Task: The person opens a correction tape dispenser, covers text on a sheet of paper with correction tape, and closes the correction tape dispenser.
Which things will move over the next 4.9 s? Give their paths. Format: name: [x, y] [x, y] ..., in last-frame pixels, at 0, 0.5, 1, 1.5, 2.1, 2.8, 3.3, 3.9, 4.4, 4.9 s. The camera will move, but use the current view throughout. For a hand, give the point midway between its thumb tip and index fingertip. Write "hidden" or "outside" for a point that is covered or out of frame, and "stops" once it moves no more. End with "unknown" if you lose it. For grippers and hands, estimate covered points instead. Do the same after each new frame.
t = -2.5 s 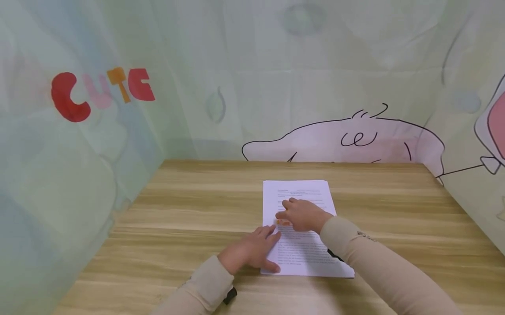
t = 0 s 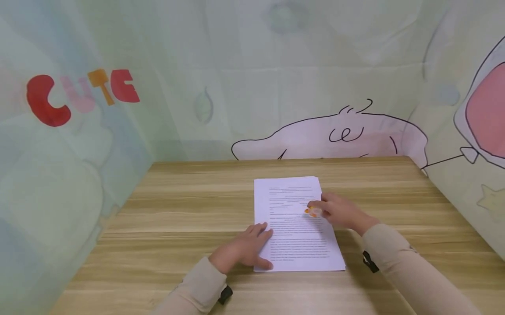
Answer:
orange correction tape dispenser: [313, 212] [314, 216] [307, 217] [304, 218] [302, 219] [303, 218] [309, 219] [321, 219] [325, 219] [327, 209]
right hand: [306, 208] [306, 213] [297, 214] [294, 214] [295, 216] [295, 217] [302, 216] [312, 217] [314, 219] [319, 205]

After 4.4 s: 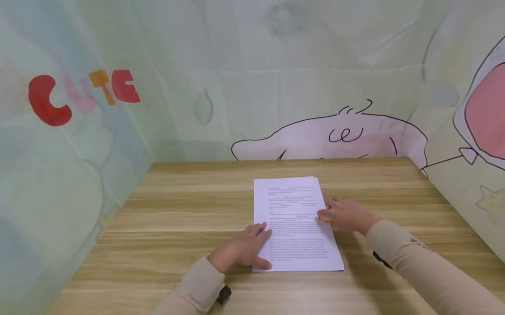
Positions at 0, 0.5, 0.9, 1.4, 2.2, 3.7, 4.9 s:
orange correction tape dispenser: [324, 219] [326, 209] [312, 213] [294, 219] [276, 222] [282, 223] [301, 215]
right hand: [313, 219] [318, 205] [303, 209] [285, 215] [267, 218] [273, 221] [293, 211]

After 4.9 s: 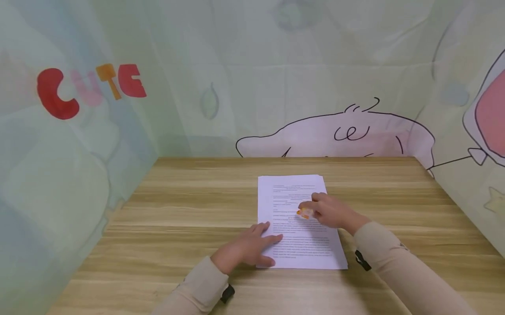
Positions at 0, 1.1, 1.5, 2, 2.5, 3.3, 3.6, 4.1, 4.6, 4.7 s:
orange correction tape dispenser: [305, 213] [320, 218] [313, 218] [309, 218] [308, 220] [315, 220] [318, 219] [320, 214] [315, 218] [314, 218]
right hand: [297, 209] [311, 214] [303, 216] [299, 215] [300, 216] [306, 218] [309, 214] [312, 211] [307, 215] [305, 214]

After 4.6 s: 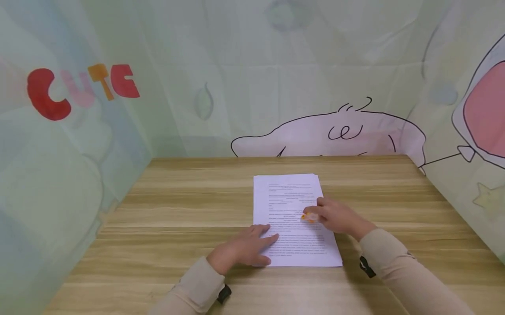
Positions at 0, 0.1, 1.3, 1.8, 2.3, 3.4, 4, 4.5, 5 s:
orange correction tape dispenser: [310, 217] [308, 217] [292, 220] [292, 221] [293, 222] [308, 222] [314, 222] [320, 222] [326, 221]
right hand: [302, 213] [300, 213] [283, 217] [283, 219] [285, 220] [301, 219] [308, 219] [310, 221] [313, 222]

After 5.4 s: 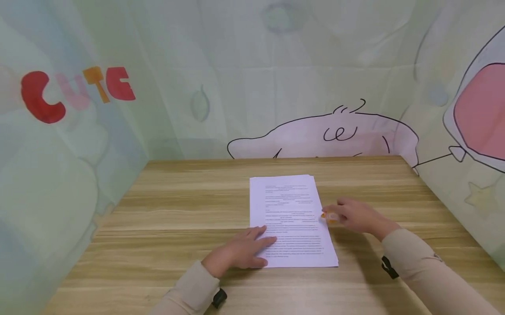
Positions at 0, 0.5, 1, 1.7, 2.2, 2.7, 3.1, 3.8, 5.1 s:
orange correction tape dispenser: [330, 216] [315, 216] [296, 221] [277, 221] [273, 223] [274, 224] [274, 225] [278, 225] [295, 224]
left hand: [262, 248] [266, 248] [274, 257] stops
right hand: [319, 212] [307, 212] [286, 216] [269, 217] [266, 218] [267, 219] [267, 221] [272, 220] [289, 221]

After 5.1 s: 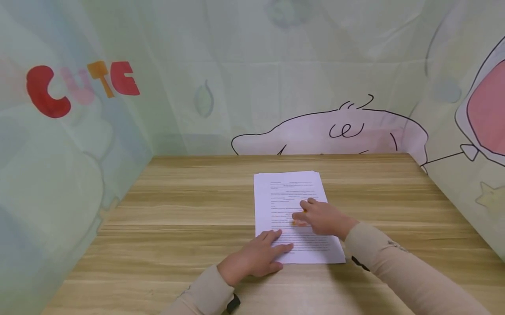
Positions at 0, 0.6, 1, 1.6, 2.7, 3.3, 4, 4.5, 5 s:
orange correction tape dispenser: [299, 222] [308, 223] [322, 212] [328, 218] [313, 218] [314, 220] [326, 218] [328, 220] [330, 220]
left hand: [278, 254] [278, 254] [278, 252] [276, 245] [293, 247] stops
right hand: [292, 219] [300, 220] [315, 209] [320, 215] [305, 214] [307, 216] [313, 218] [318, 218] [322, 217]

